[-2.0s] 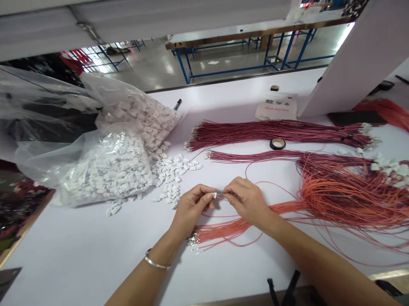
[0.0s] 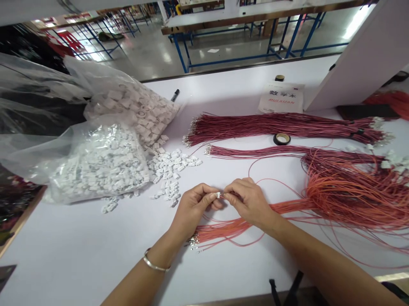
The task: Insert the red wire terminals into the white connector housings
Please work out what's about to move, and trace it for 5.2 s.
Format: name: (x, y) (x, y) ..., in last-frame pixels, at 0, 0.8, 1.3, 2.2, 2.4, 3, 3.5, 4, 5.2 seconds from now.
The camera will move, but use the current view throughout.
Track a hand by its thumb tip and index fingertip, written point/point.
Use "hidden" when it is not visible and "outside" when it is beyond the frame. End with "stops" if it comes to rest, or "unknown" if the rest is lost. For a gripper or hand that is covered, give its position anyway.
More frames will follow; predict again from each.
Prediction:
white connector housing: (218, 195) (222, 197) (209, 187) outside hidden hidden hidden hidden hidden
orange-red wire with terminal: (277, 180) (276, 180) (283, 187) hidden hidden hidden hidden hidden hidden
orange-red wire with terminal: hidden hidden hidden (251, 207) (243, 212) (226, 201) (227, 200) (226, 198) (273, 188)
left hand: (219, 193)/(220, 196) (224, 195)/(223, 198) (206, 187)/(208, 183) (204, 191)/(205, 189) (191, 184)/(193, 182) (184, 177)/(187, 164) (179, 182)/(187, 173) (187, 188)/(192, 184) (213, 193)/(212, 189)
right hand: (225, 194)/(226, 199) (227, 195)/(228, 204) (235, 184)/(231, 186) (408, 193)/outside (263, 209)/(261, 212) (228, 203)/(227, 208) (229, 203)/(227, 209) (226, 204)/(224, 207) (226, 196)/(227, 203)

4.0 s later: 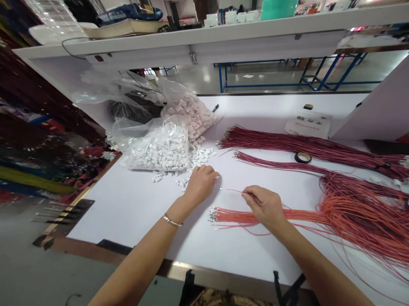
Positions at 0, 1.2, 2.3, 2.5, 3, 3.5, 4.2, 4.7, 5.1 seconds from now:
orange-red wire with terminal: (247, 193) (289, 193) stops
left hand: (216, 179)/(220, 177) (240, 182)/(239, 181) (239, 185)/(240, 181) (240, 186)/(240, 182) (241, 187)/(242, 184) (241, 186)/(242, 184) (244, 188)/(246, 186) stops

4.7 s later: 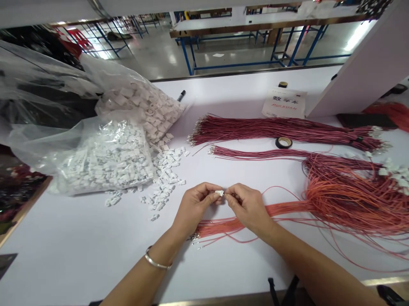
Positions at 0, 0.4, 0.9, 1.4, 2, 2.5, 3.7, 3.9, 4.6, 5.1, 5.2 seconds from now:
orange-red wire with terminal: (275, 187) (275, 186) (274, 185) (274, 185) (252, 196) (280, 190) (279, 189) stops
dark red wire with terminal: hidden hidden hidden hidden (244, 159) (275, 171) (276, 165) stops
left hand: (222, 193)/(223, 191) (224, 195)/(224, 193) (222, 192)/(222, 190) (223, 193)/(224, 191) (219, 189)/(219, 188) (219, 189)/(218, 187) (217, 189)/(216, 186) (218, 188)/(216, 187) (218, 190)/(217, 189) (219, 192)/(219, 191) (219, 193)/(220, 191)
right hand: (229, 195)/(227, 201) (229, 196)/(228, 202) (229, 194)/(227, 200) (229, 196)/(228, 202) (239, 158)/(239, 160) (232, 180)/(233, 182) (230, 186)/(230, 193) (232, 186)/(231, 195) (228, 189)/(229, 195) stops

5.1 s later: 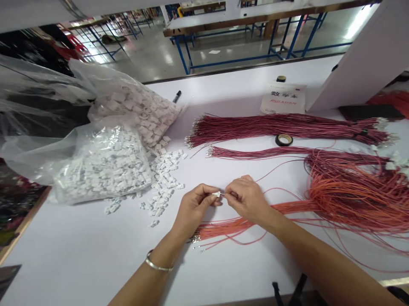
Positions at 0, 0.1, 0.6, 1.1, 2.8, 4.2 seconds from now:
left hand: (218, 196)/(218, 194) (219, 196)/(219, 194) (220, 196)/(221, 194) (221, 196)/(220, 195) (176, 199)/(177, 193) (183, 184)/(188, 184)
right hand: (228, 194)/(229, 200) (228, 194)/(228, 200) (226, 193)/(227, 199) (227, 193)/(227, 200) (334, 195)/(325, 195) (210, 203)/(209, 209)

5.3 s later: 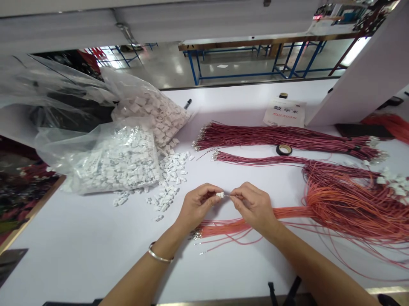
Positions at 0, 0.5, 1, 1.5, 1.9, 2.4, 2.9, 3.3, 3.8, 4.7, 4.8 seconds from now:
dark red wire with terminal: hidden hidden hidden hidden hidden hidden hidden (234, 162) (269, 174) (276, 178) (276, 178)
right hand: (235, 196)/(231, 199) (236, 198)/(233, 202) (235, 199)/(233, 205) (232, 199)/(231, 206) (232, 197)/(230, 204) (232, 197)/(230, 205) (238, 188)/(234, 187) (230, 162)/(231, 163) (229, 182)/(228, 183) (236, 194)/(236, 201) (236, 196)/(236, 201)

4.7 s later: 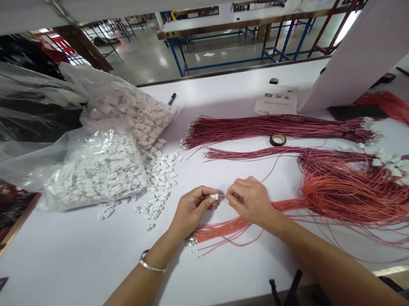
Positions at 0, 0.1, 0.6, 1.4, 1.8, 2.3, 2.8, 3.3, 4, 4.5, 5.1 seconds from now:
left hand: (216, 196)/(217, 197) (216, 197)/(218, 197) (216, 199)/(219, 199) (218, 201)/(222, 202) (217, 200)/(221, 200) (217, 200)/(221, 200) (215, 199)/(218, 196) (198, 191)/(198, 180) (181, 182)/(182, 175) (159, 200)/(165, 193) (168, 194)/(170, 192)
right hand: (230, 193)/(231, 200) (231, 195)/(231, 200) (231, 198)/(230, 204) (228, 199)/(228, 206) (227, 197)/(226, 202) (227, 196)/(225, 203) (226, 194)/(226, 199) (253, 173)/(251, 175) (404, 189)/outside (279, 207)/(274, 210) (232, 217)/(235, 225)

